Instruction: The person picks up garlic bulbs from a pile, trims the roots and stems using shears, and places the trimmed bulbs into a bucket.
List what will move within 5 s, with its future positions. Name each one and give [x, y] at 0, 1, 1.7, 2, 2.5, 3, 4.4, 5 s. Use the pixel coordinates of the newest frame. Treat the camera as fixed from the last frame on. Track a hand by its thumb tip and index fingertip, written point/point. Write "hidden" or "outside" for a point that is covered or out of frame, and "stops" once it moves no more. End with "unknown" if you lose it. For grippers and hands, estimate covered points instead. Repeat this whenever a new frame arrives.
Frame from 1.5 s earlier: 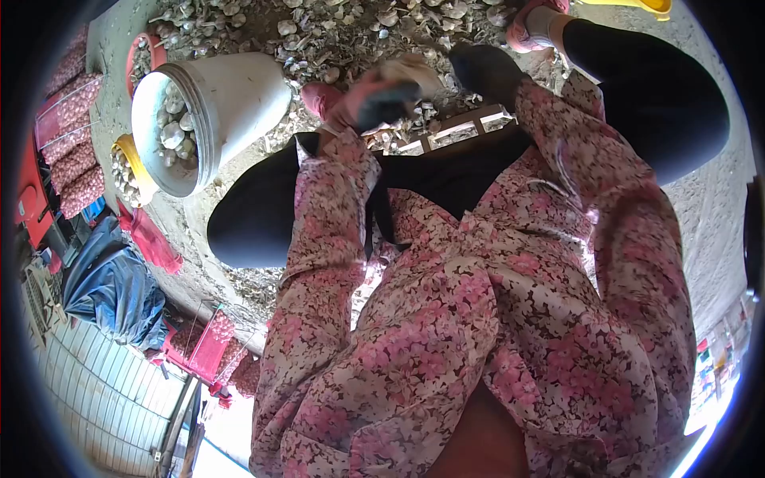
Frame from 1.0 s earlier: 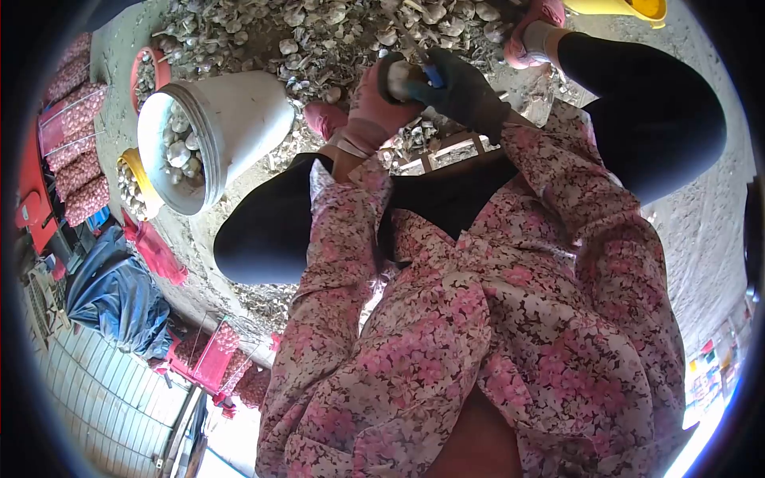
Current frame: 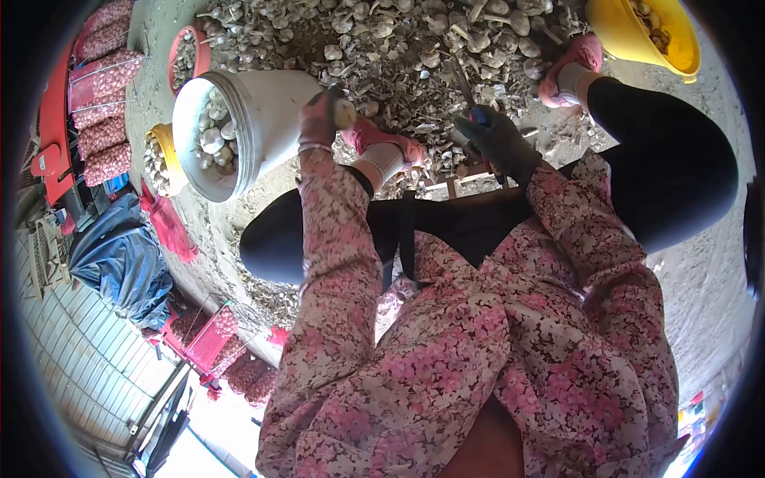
shears with red and blue handles: [471, 102] [455, 92] [454, 72] [454, 86] [435, 62] [469, 94] [460, 84] [465, 61]
garlic bulb: [342, 114] [262, 108] hidden hidden hidden hidden hidden hidden
garlic bulb: hidden hidden hidden hidden [393, 45] [440, 75] hidden hidden
left hand: [322, 83]/[338, 85] [222, 106]/[242, 86] [295, 44]/[289, 41] [328, 66]/[307, 59] [402, 59]/[385, 33] [446, 93]/[431, 64] [384, 25]/[373, 38] [444, 54]/[410, 28]
right hand: [456, 123]/[462, 128] [445, 123]/[451, 115] [443, 98]/[443, 108] [440, 102]/[453, 94] [456, 91]/[471, 52] [467, 100]/[474, 97] [443, 101]/[460, 90] [469, 78]/[492, 62]

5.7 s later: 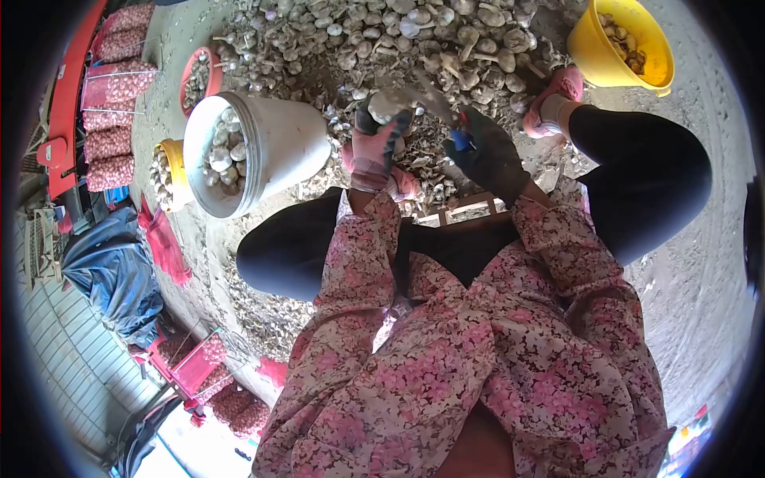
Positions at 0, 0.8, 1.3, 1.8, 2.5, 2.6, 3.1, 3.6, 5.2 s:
shears with red and blue handles: [447, 117] [442, 139] [474, 126] [458, 110] [454, 100] [456, 104] [455, 117] [462, 121] [493, 93]
garlic bulb: [387, 105] [409, 123] [422, 124] hidden hidden hidden hidden hidden hidden
garlic bulb: hidden hidden hidden hidden [412, 79] [428, 88] [417, 88] [432, 91] hidden
left hand: [396, 121]/[385, 100] [425, 138]/[401, 105] [429, 147]/[412, 107] [306, 108]/[301, 101] [418, 85]/[405, 73] [440, 96]/[425, 75] [414, 103]/[409, 81] [436, 106]/[433, 81] [424, 72]/[419, 61]
right hand: [448, 140]/[461, 113] [451, 166]/[463, 133] [477, 141]/[486, 145] [447, 125]/[451, 139] [449, 122]/[464, 111] [455, 124]/[470, 112] [455, 136]/[469, 117] [465, 147]/[475, 132] [484, 112]/[498, 103]

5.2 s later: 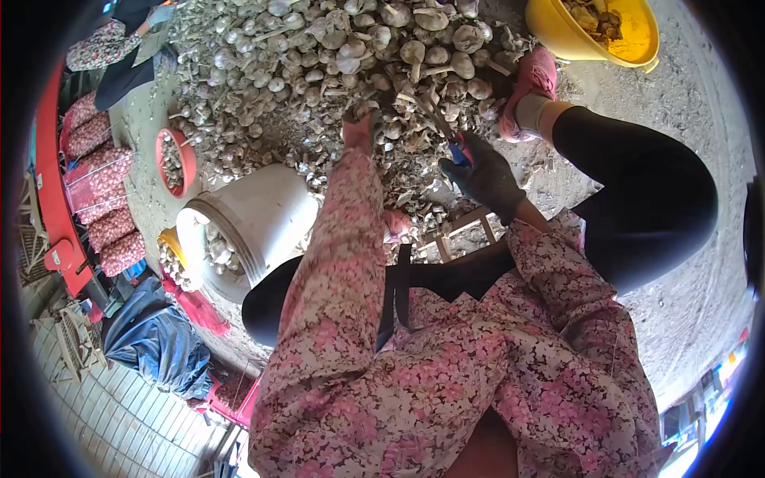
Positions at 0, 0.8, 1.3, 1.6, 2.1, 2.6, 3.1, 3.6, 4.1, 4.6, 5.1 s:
shears with red and blue handles: [448, 134] [432, 178] [449, 150] [464, 181] [454, 190] [450, 150] [444, 143] [437, 138] [430, 174] [414, 193] [440, 163]
garlic bulb: [361, 110] [395, 171] [368, 169] [404, 172] [406, 182] hidden hidden hidden hidden hidden hidden
garlic bulb: hidden hidden hidden hidden hidden hidden hidden [399, 116] [340, 175] [376, 185] [396, 181]
left hand: [377, 109]/[369, 97] [417, 181]/[383, 152] [384, 182]/[378, 154] [389, 185]/[406, 164] [392, 194]/[408, 172] [224, 238]/[227, 211] [355, 62]/[337, 57] [396, 126]/[395, 120] [350, 186]/[340, 167] [401, 199]/[364, 171] [399, 201]/[381, 174]
right hand: [443, 162]/[457, 141] [445, 198]/[454, 180] [440, 180]/[449, 177] [452, 224]/[452, 197] [446, 223]/[444, 201] [433, 166]/[434, 183] [427, 163]/[437, 159] [432, 166]/[446, 153] [432, 204]/[439, 183] [426, 216]/[438, 188] [442, 173]/[447, 171]

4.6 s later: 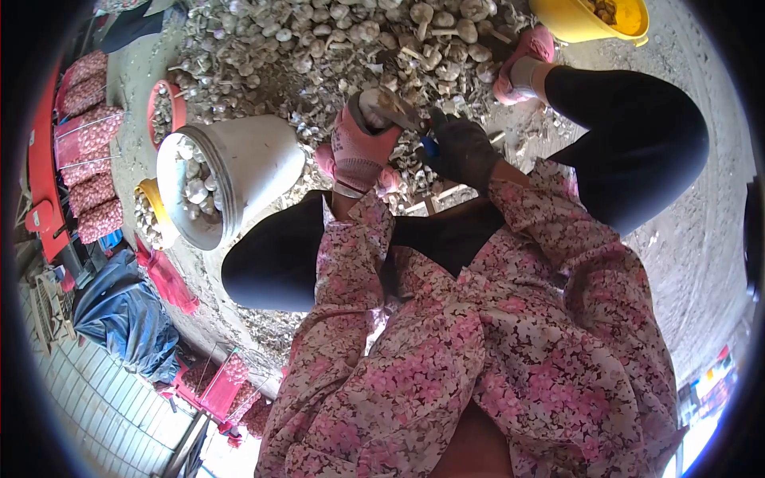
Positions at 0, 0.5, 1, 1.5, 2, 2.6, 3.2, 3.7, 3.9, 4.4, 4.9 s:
shears with red and blue handles: [414, 124] [441, 103] [439, 86] [439, 84] [430, 81] [411, 118] [415, 123] [450, 94] [451, 94] [448, 80] [428, 72]
garlic bulb: [377, 108] [397, 109] hidden hidden hidden hidden hidden hidden hidden hidden hidden
garlic bulb: hidden hidden hidden hidden [403, 69] [360, 102] [386, 100] [350, 89] hidden hidden hidden
left hand: [402, 124]/[366, 94] [399, 128]/[382, 103] [278, 107]/[278, 105] [377, 35]/[346, 27] [409, 81]/[393, 55] [376, 115]/[363, 90] [397, 110]/[370, 85] [366, 95]/[359, 85] [195, 165]/[200, 142] [363, 33]/[350, 19] [371, 38]/[364, 30]
right hand: [425, 148]/[438, 122] [442, 111]/[447, 114] [426, 106]/[431, 119] [425, 99]/[429, 108] [427, 101]/[443, 95] [425, 137]/[436, 107] [420, 146]/[432, 135] [440, 117]/[443, 128] [432, 109]/[436, 120] [433, 87]/[433, 98] [422, 91]/[435, 84]

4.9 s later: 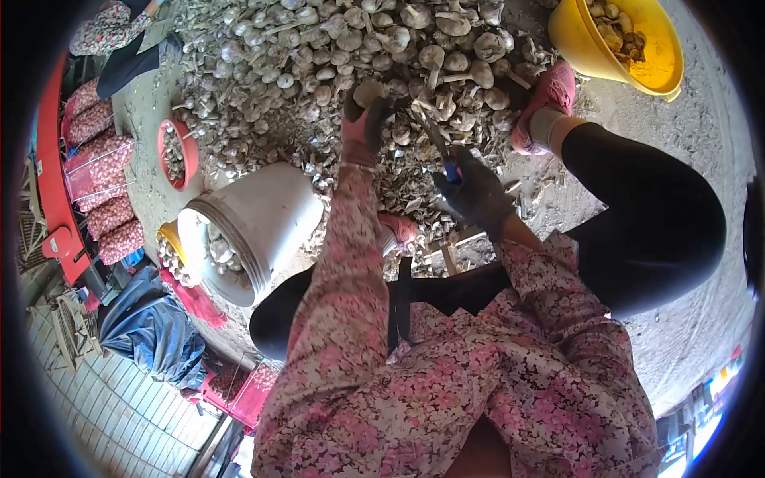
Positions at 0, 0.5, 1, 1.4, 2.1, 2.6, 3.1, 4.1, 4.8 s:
shears with red and blue handles: [441, 148] [435, 196] [444, 182] [449, 195] [439, 147] [462, 151] [507, 132] [441, 193] [441, 197]
garlic bulb: [369, 94] [397, 175] [411, 180] [379, 188] [223, 276] hidden hidden hidden hidden
garlic bulb: [432, 56] [432, 56] [432, 56] [432, 56] [432, 56] [432, 56] [433, 60] [398, 193] [389, 198]
left hand: [378, 101]/[369, 87] [416, 187]/[387, 158] [424, 192]/[404, 165] [375, 204]/[381, 183] [223, 302]/[213, 258] [386, 104]/[377, 89] [439, 73]/[417, 43] [415, 205]/[394, 177] [400, 205]/[400, 192]
right hand: [436, 175]/[449, 159] [446, 223]/[460, 183] [454, 198]/[463, 191] [441, 227]/[448, 196] [423, 146]/[423, 160] [457, 145]/[450, 156] [490, 156]/[491, 158] [453, 210]/[462, 201] [437, 226]/[445, 215]

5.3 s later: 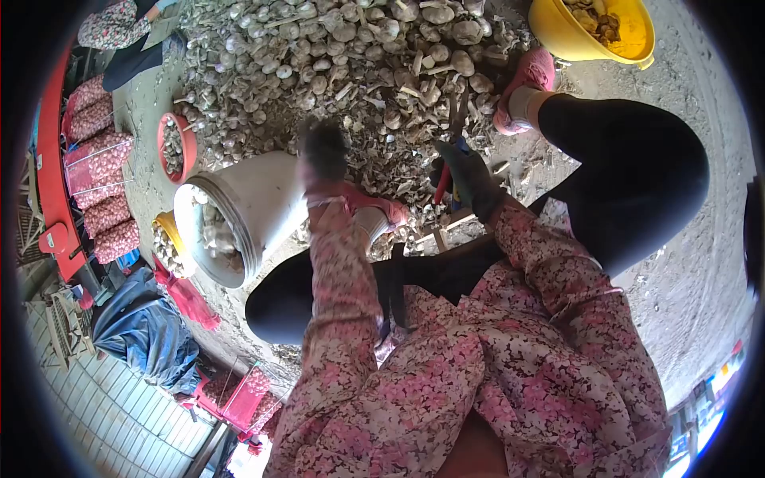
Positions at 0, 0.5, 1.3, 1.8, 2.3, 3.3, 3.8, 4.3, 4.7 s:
shears with red and blue handles: [457, 136] [460, 120] [445, 143] [416, 167] [428, 165] [437, 157] [432, 140] [420, 139] [428, 149]
garlic bulb: hidden [399, 78] [350, 137] [376, 151] [391, 158] [212, 229] hidden hidden hidden
garlic bulb: hidden hidden hidden hidden hidden hidden hidden [349, 97] [387, 124]
left hand: [333, 130]/[329, 130] [408, 81]/[393, 91] [347, 145]/[356, 139] [398, 167]/[364, 145] [415, 169]/[382, 149] [234, 230]/[233, 202] [303, 105]/[301, 105] [355, 103]/[353, 98] [379, 131]/[388, 119]
right hand: [438, 142]/[438, 154] [445, 138]/[462, 134] [438, 170]/[446, 163] [431, 196]/[443, 149] [445, 183]/[448, 170] [428, 181]/[439, 167] [419, 159]/[428, 157] [414, 158]/[427, 143] [424, 172]/[434, 154]

